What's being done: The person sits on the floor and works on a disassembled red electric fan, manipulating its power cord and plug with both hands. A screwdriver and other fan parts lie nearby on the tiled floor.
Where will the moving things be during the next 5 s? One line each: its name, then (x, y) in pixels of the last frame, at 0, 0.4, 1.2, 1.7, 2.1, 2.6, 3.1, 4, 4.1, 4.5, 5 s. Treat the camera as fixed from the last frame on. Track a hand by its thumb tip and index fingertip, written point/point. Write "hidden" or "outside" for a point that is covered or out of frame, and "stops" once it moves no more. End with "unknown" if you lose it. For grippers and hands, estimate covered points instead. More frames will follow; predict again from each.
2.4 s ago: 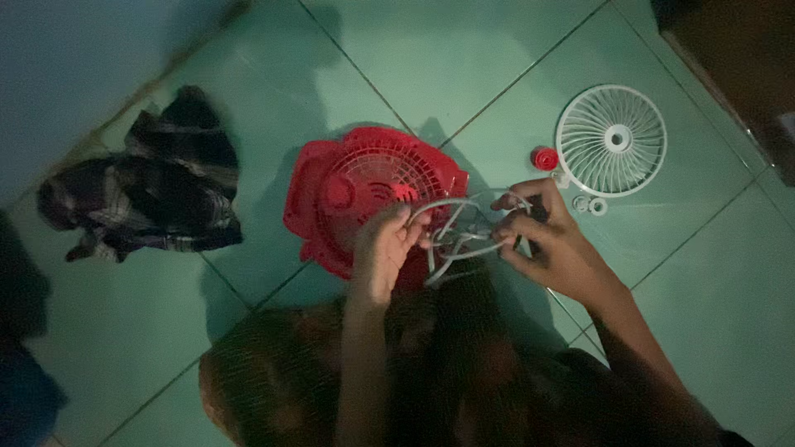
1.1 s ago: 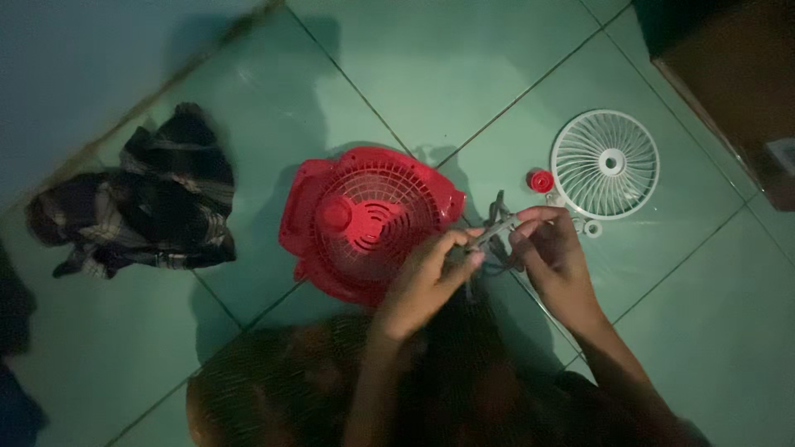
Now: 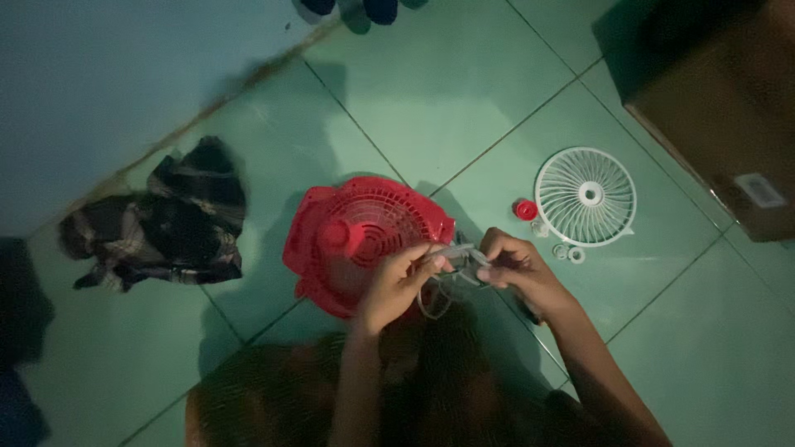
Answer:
grey power cord with plug: (457, 263) (462, 261) (456, 255) (468, 253) (463, 249) (458, 249) (439, 252) (450, 246) (452, 244) (451, 236) (428, 238)
left hand: (438, 259)/(448, 252) (447, 254)/(447, 263) (436, 227)/(447, 231) (460, 239)/(458, 237) (453, 234)/(450, 243) (414, 221)/(422, 224) (386, 226)/(406, 233) (429, 252)/(412, 233) (446, 275)/(425, 242) (418, 253)/(416, 248) (395, 244)/(400, 237)
right hand: (482, 276)/(492, 267) (482, 277)/(482, 267) (470, 251)/(465, 257) (480, 249)/(467, 243) (475, 251)/(478, 256) (485, 244)/(497, 252) (489, 241)/(482, 257) (517, 239)/(508, 237) (511, 234)/(508, 231) (522, 229)/(519, 228) (469, 249)/(452, 253)

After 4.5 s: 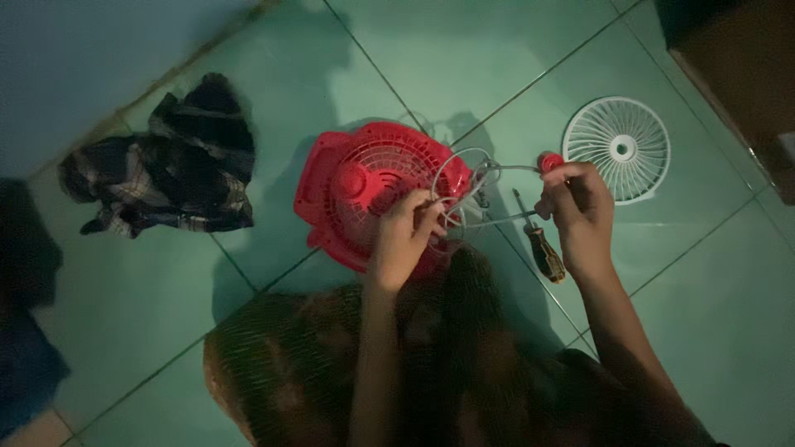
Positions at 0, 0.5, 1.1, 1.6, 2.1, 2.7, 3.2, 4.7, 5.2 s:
grey power cord with plug: (476, 189) (450, 190) (461, 199) (474, 198) (457, 184) (451, 177) (454, 182) (486, 214) (484, 228)
left hand: (440, 206)/(437, 201) (415, 196)/(420, 189) (431, 199)/(425, 197) (450, 230)/(444, 203) (419, 198)/(415, 192) (440, 204)/(436, 187) (451, 205)/(442, 177) (466, 239)/(473, 203) (447, 228)/(456, 194)
right hand: (553, 183)/(551, 181) (494, 203)/(473, 207) (490, 213)/(487, 217) (516, 195)/(508, 210) (516, 210)/(509, 207) (467, 202)/(469, 185) (461, 203)/(461, 199) (513, 220)/(504, 220) (532, 216)/(515, 222)

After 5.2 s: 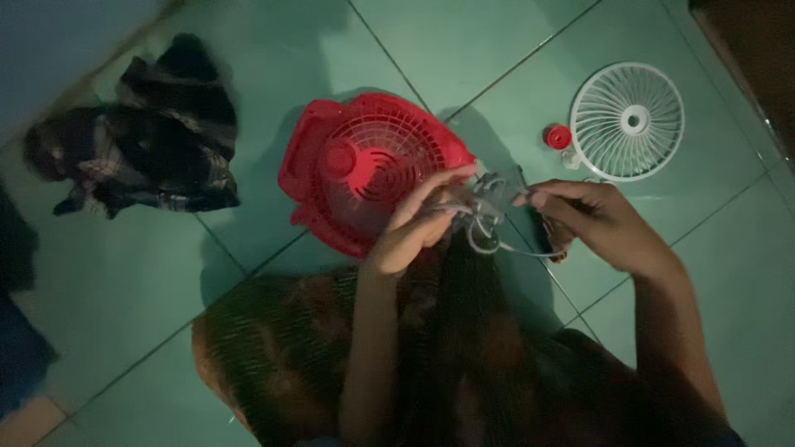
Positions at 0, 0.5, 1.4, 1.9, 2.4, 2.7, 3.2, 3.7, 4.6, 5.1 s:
grey power cord with plug: (487, 209) (486, 203) (475, 204) (490, 202) (494, 195) (491, 195) (501, 201) (507, 191) (455, 187) (475, 165)
left hand: (447, 209)/(458, 172) (472, 248)/(469, 196) (430, 201)/(445, 194) (447, 206)/(441, 195) (457, 222)/(442, 202) (446, 184)/(428, 188) (451, 203)/(454, 205) (458, 203)/(478, 169) (387, 193)/(368, 153) (432, 183)/(426, 174)
right hand: (539, 196)/(520, 202) (553, 170)/(559, 183) (553, 197)/(536, 213) (586, 192)/(590, 225) (597, 163)/(601, 194) (590, 158)/(595, 180) (620, 145)/(623, 188) (620, 146)/(624, 180) (581, 165)/(581, 152) (511, 190)/(554, 114)

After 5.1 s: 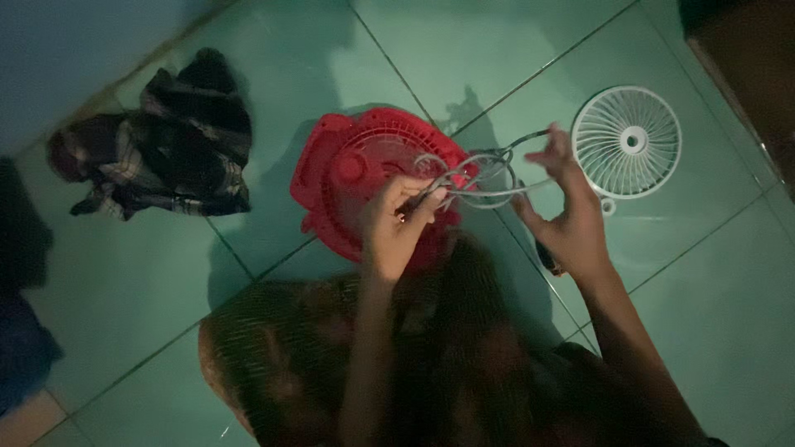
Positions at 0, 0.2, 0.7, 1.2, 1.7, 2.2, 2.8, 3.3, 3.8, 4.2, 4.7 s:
grey power cord with plug: (478, 178) (486, 191) (471, 197) (477, 164) (481, 164) (494, 170) (502, 191) (509, 207) (514, 199) (505, 188) (493, 171)
left hand: (437, 194)/(431, 186) (451, 207)/(449, 192) (421, 182)/(420, 175) (445, 128)/(447, 117) (460, 201)/(451, 191) (468, 191)/(457, 185) (473, 204)/(468, 186) (479, 215)/(469, 209) (472, 205)/(461, 204) (468, 199)/(459, 201) (468, 195)/(460, 201)
right hand: (512, 203)/(553, 132) (496, 232)/(510, 189) (547, 188)/(552, 215) (489, 224)/(492, 208) (472, 201)/(467, 193) (534, 178)/(518, 185) (568, 180)/(569, 176) (602, 167)/(604, 195) (638, 166)/(645, 159) (592, 188)/(574, 205) (493, 236)/(492, 215)

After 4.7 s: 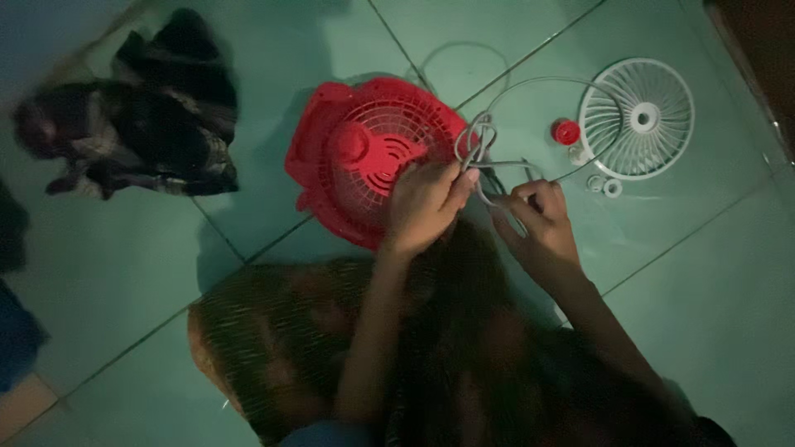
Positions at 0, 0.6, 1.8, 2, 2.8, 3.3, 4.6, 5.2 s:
grey power cord with plug: (499, 151) (503, 161) (494, 157) (496, 154) (451, 113) (452, 92) (512, 93) (499, 94)
left hand: (472, 178)/(463, 183) (471, 186)/(459, 187) (477, 191)/(458, 184) (479, 191)/(456, 189) (409, 106)/(417, 122) (390, 94)/(415, 96) (471, 103)/(475, 102) (440, 97)/(454, 93)
right hand: (496, 220)/(496, 199) (520, 218)/(511, 221) (512, 209)/(536, 174) (506, 207)/(537, 187) (537, 181)/(552, 137) (487, 174)/(504, 138) (533, 122)/(522, 147) (567, 111)/(556, 124)

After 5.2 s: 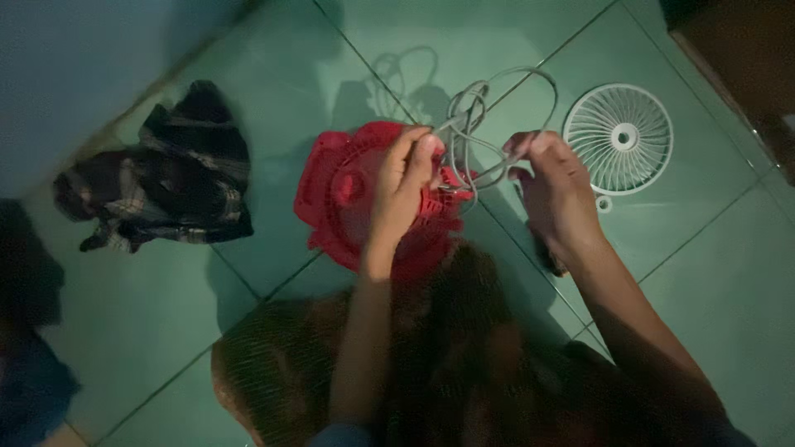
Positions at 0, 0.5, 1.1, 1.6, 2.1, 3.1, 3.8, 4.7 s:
grey power cord with plug: (478, 133) (473, 139) (460, 130) (453, 153) (437, 157) (445, 146) (475, 167) (508, 171)
left hand: (426, 140)/(440, 134) (424, 155)/(425, 146) (394, 152)/(422, 125) (382, 161)/(395, 162) (351, 162)/(367, 170) (373, 154)/(389, 131) (407, 168)/(427, 165) (461, 193)/(458, 175)
right hand: (541, 143)/(532, 154) (584, 119)/(587, 131) (473, 183)/(458, 165) (507, 166)/(489, 176) (543, 142)/(533, 158) (481, 160)/(470, 162) (553, 141)/(543, 150) (567, 148)/(556, 151)

